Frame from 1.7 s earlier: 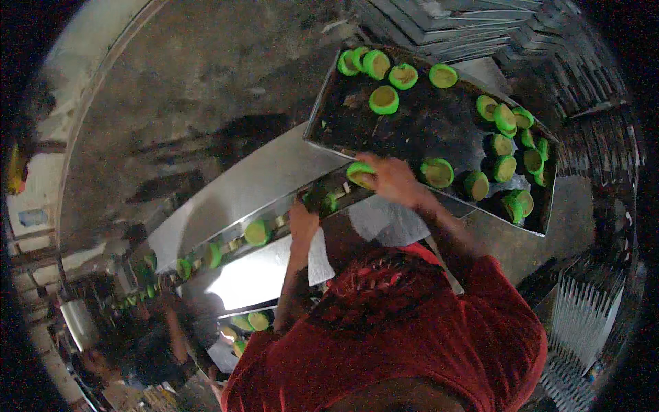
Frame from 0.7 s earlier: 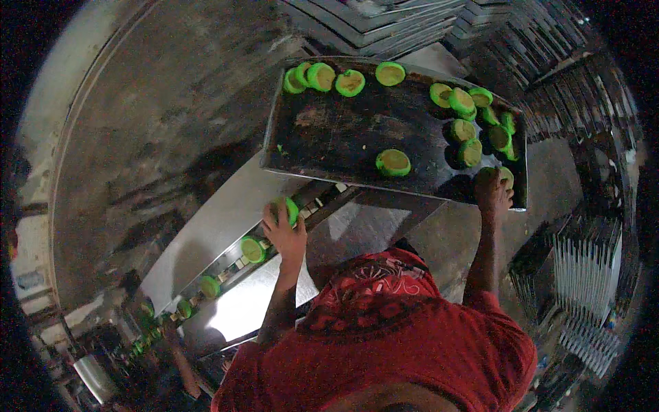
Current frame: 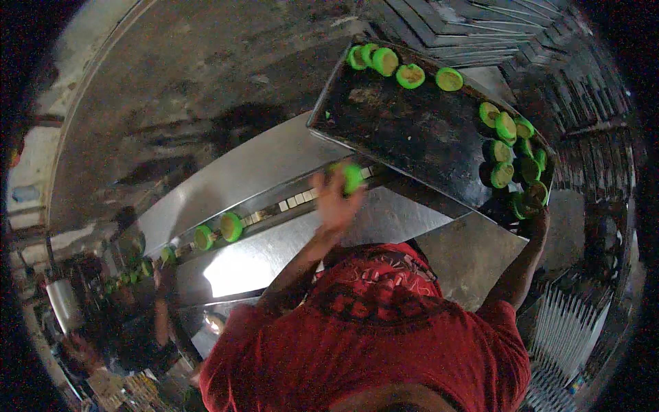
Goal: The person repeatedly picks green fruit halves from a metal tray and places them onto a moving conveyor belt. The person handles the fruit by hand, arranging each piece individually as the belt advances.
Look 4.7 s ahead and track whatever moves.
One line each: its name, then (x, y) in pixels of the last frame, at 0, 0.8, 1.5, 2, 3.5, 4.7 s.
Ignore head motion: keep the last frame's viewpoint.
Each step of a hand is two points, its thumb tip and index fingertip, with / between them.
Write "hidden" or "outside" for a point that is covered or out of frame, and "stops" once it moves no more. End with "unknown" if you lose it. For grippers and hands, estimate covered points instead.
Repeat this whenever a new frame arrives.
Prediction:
green fruit half: (350, 177) (247, 218) (229, 240) (187, 264) hidden hidden
green fruit half: (523, 205) (341, 196) (302, 206) (302, 206) hidden hidden
green fruit half: (535, 194) (332, 181) (364, 177) hidden hidden hidden
green fruit half: hidden (357, 92) (357, 92) (347, 86) (229, 240) hidden
green fruit half: (385, 61) (385, 61) (385, 61) (380, 51) (303, 204) hidden
left hand: (355, 189)/(339, 166) (245, 225)/(238, 216) (244, 240)/(233, 227) (357, 111)/(356, 92) (287, 209)/(276, 199) (272, 205)/(266, 196)
right hand: (528, 197)/(525, 192) (334, 190)/(339, 166) (359, 184)/(364, 166) (367, 64)/(367, 48) (356, 182)/(351, 169) (340, 172)/(337, 162)

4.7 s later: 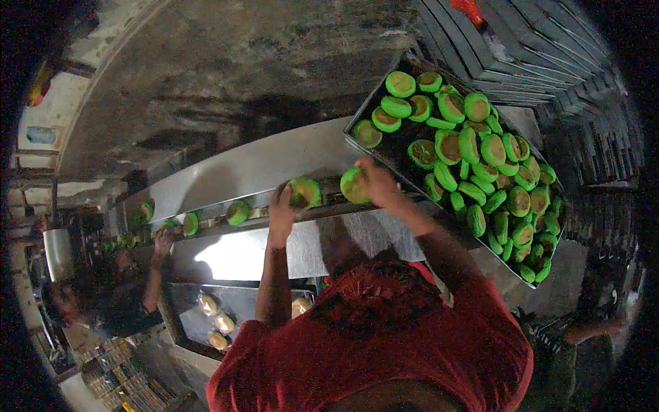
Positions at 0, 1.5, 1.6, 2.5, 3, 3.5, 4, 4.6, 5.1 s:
green fruit half: (303, 193) (198, 231) (198, 231) hidden hidden hidden hidden hidden hidden
green fruit half: (355, 185) (240, 226) (240, 226) (240, 226) hidden hidden hidden hidden hidden
green fruit half: (422, 152) (364, 169) (361, 179) (302, 206) (302, 206) (302, 206) hidden hidden hidden
green fruit half: hidden (442, 148) (442, 148) (362, 195) (295, 208) (295, 208) (295, 208) hidden hidden
green fruit half: hidden hidden hidden (425, 140) (385, 166) (305, 208) (305, 208) (305, 208) hidden
green fruit half: hidden hidden hidden (454, 160) (442, 150) (354, 186) stops
green fruit half: hidden hidden hidden hidden hidden (442, 178) (378, 171) (360, 198) (294, 210)
green fruit half: hidden hidden hidden hidden hidden hidden (441, 182) (412, 194) (362, 198)
left hand: (294, 194)/(291, 184) (368, 145)/(370, 121) (368, 145)/(371, 121) (380, 151)/(379, 133) (395, 178)/(391, 154) (403, 171)/(406, 155) (384, 183)/(372, 167) (351, 195)/(347, 179) (384, 147)/(380, 137)
right hand: (365, 177)/(364, 167) (366, 189)/(376, 158) (361, 195)/(369, 167) (377, 195)/(379, 179) (435, 155)/(448, 145) (395, 206)/(399, 194) (445, 192)/(456, 180) (409, 198)/(421, 177) (401, 190)/(409, 177)

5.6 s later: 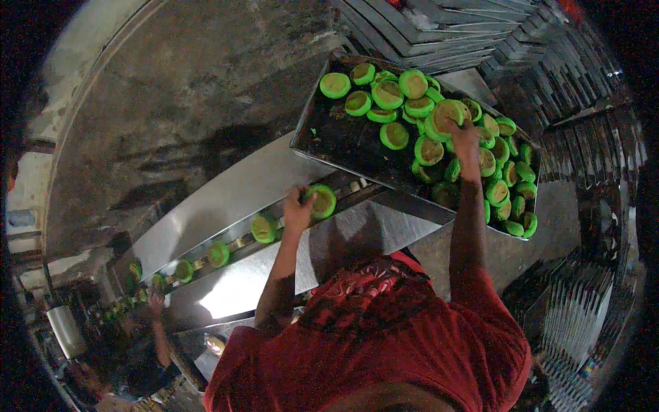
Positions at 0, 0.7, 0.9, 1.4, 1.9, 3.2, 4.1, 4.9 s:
green fruit half: (320, 201) (249, 237) (249, 237) hidden hidden hidden hidden hidden
green fruit half: (448, 115) (294, 198) (289, 215) (227, 242) (227, 242) hidden hidden hidden
green fruit half: (438, 128) (380, 210) (380, 210) (359, 203) (306, 187) hidden hidden hidden
green fruit half: hidden (460, 112) (442, 119) (303, 200) (303, 200) hidden hidden hidden
green fruit half: (394, 135) (394, 135) (394, 135) (394, 135) (328, 187) (218, 252) hidden hidden
green fruit half: (428, 150) (428, 150) (428, 150) (428, 150) (428, 150) (316, 188) (226, 241) (226, 241)
green fruit half: hidden hidden hidden hidden hidden (454, 133) (303, 208) (222, 249)
green fruit half: hidden hidden hidden hidden hidden hidden (426, 134) (258, 228)
left hand: (314, 194)/(305, 188) (304, 199)/(298, 190) (316, 216)/(300, 202) (355, 211)/(356, 204) (305, 183)/(303, 173) (319, 194)/(312, 184) (298, 207)/(287, 196) (367, 154)/(360, 136)
right hand: (442, 122)/(451, 118) (455, 120)/(463, 102) (431, 128)/(444, 114) (355, 160)/(353, 149) (340, 184)/(341, 169) (434, 136)/(447, 125) (421, 146)/(433, 130) (415, 146)/(425, 133)

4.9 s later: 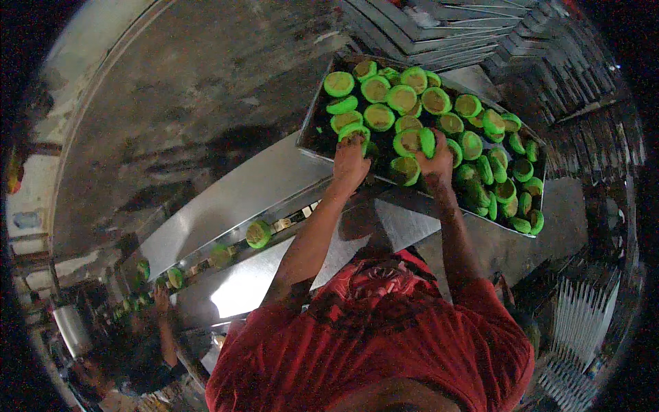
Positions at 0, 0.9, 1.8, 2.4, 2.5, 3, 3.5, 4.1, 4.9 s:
green fruit half: (353, 136) (268, 223) (268, 223) hidden hidden hidden hidden hidden hidden
green fruit half: (427, 142) (334, 194) (241, 239) hidden hidden hidden hidden hidden hidden
green fruit half: hidden (408, 173) (299, 212) (243, 235) (243, 235) (243, 235) hidden hidden hidden
green fruit half: hidden (439, 146) (387, 142) (304, 209) (293, 214) (228, 248) (228, 248) hidden hidden
green fruit half: hidden hidden hidden (447, 124) (429, 136) (325, 211) (274, 230) (274, 230) hidden
green fruit half: hidden hidden hidden hidden hidden hidden (358, 214) (261, 224) (223, 254)
green fruit half: hidden hidden hidden hidden hidden hidden hidden (443, 189) (450, 172)
left hand: (369, 157)/(361, 139) (289, 179)/(282, 173) (350, 188)/(332, 168) (298, 207)/(287, 198) (288, 213)/(277, 206) (292, 220)/(278, 204) (351, 179)/(345, 158) (294, 221)/(286, 211) (466, 215)/(479, 197)
right hand: (419, 148)/(429, 133) (339, 198)/(346, 186) (389, 140)/(399, 131) (445, 136)/(455, 111) (431, 142)/(441, 116) (337, 220)/(329, 190) (363, 221)/(350, 213) (344, 222)/(330, 200) (492, 165)/(509, 164)

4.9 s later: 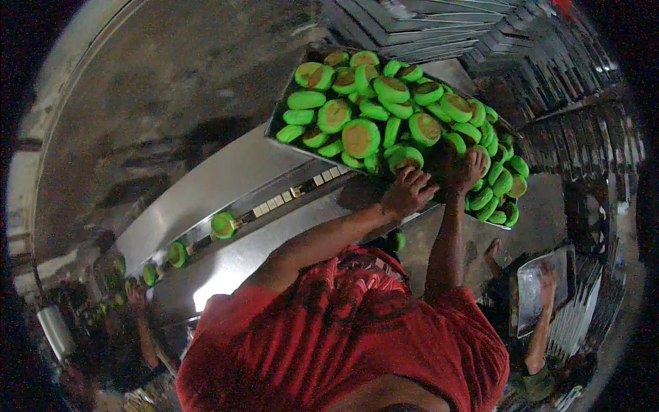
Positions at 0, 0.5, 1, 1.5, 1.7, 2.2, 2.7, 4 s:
green fruit half: (406, 160) (251, 213) (226, 221) hidden hidden hidden hidden hidden
green fruit half: (476, 160) (343, 171) (240, 213) (240, 213) (240, 213) (240, 213) hidden hidden
green fruit half: (360, 138) (360, 138) (384, 143) (297, 185) (297, 185) (297, 185) (297, 185) hidden
green fruit half: (306, 100) (306, 100) (357, 99) (182, 247) (182, 231) hidden hidden hidden
green fruit half: (334, 115) (334, 115) (334, 115) (360, 107) (337, 147) (286, 180) (286, 180) hidden
green fruit half: hidden hidden hidden (361, 107) (361, 107) (362, 102) (297, 186) (297, 186)
green fruit half: hidden hidden hidden hidden hidden (394, 116) (339, 173) (219, 221)
green fruit half: hidden hidden hidden hidden hidden hidden (368, 139) (317, 176)
green fruit half: hidden hidden hidden hidden hidden hidden (390, 130) (350, 169)
left hand: (427, 205)/(441, 185) (255, 211)/(240, 205) (352, 111)/(354, 91) (195, 230)/(186, 228) (199, 218)/(186, 214) (353, 113)/(351, 99) (329, 159)/(327, 143) (329, 184)/(320, 175)
right hand: (454, 152)/(473, 151) (349, 177)/(353, 156) (377, 151)/(381, 140) (362, 122)/(364, 104) (339, 147)/(340, 128) (385, 124)/(384, 110) (358, 167)/(358, 157) (355, 167)/(353, 152)

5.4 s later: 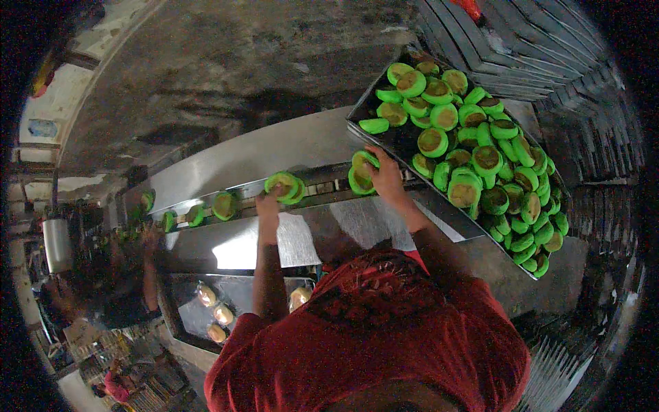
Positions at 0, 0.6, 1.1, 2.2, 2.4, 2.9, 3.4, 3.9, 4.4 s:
green fruit half: (283, 186) (297, 188) (294, 194) hidden hidden hidden hidden hidden hidden
green fruit half: (364, 171) (360, 181) (366, 182) (236, 211) hidden hidden hidden hidden hidden
green fruit half: hidden hidden (483, 156) (354, 184) (354, 180) (332, 189) (332, 189) (332, 189) hidden
green fruit half: hidden hidden hidden (492, 179) (475, 179) (399, 182) (330, 188) (268, 200) (268, 200)
green fruit half: hidden hidden hidden hidden hidden (492, 201) (440, 178) (377, 180) (325, 190)
green fruit half: hidden hidden hidden hidden hidden hidden (422, 171) (320, 185) (265, 203)
left hand: (278, 194)/(271, 188) (299, 194)/(291, 178) (385, 199)/(386, 177) (360, 183)/(347, 173) (357, 182)/(347, 168) (445, 185)/(442, 164) (364, 191)/(359, 176) (321, 187)/(310, 172) (436, 175)/(437, 158)
right hand: (362, 164)/(367, 147) (398, 152)/(402, 143) (477, 153)/(496, 148) (476, 187)/(487, 177) (468, 189)/(482, 175) (491, 205)/(510, 202) (444, 181)/(448, 172) (378, 195)/(378, 178) (470, 173)/(488, 159)

